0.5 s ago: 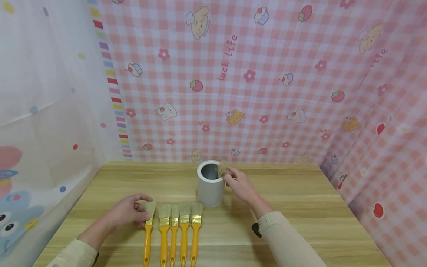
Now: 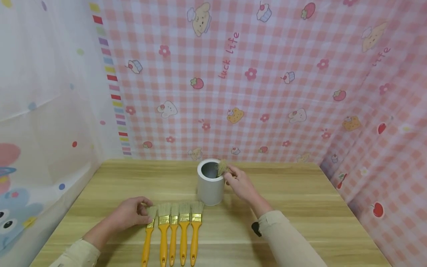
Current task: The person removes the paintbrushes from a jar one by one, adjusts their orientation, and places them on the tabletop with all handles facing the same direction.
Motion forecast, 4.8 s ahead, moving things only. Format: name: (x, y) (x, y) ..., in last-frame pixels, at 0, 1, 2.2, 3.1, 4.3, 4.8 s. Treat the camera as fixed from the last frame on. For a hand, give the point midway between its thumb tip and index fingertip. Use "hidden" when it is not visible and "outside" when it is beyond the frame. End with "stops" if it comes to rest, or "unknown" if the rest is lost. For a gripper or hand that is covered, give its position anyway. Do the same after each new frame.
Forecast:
wide yellow-handled paintbrush: (222, 170) (222, 170) (222, 170) (217, 170) (209, 167) (201, 154)
left hand: (155, 210) (155, 208) (203, 158) (217, 158) (210, 149) (196, 136)

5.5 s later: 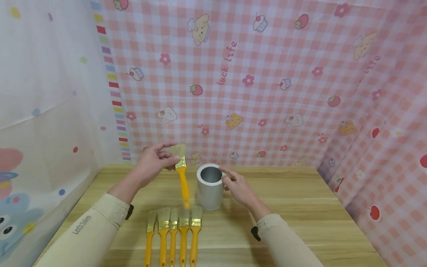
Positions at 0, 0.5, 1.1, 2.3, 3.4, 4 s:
wide yellow-handled paintbrush: (181, 172) (135, 222) (134, 235) (138, 236) stops
left hand: (179, 150) (142, 197) (141, 210) (143, 213) (144, 210) (137, 188)

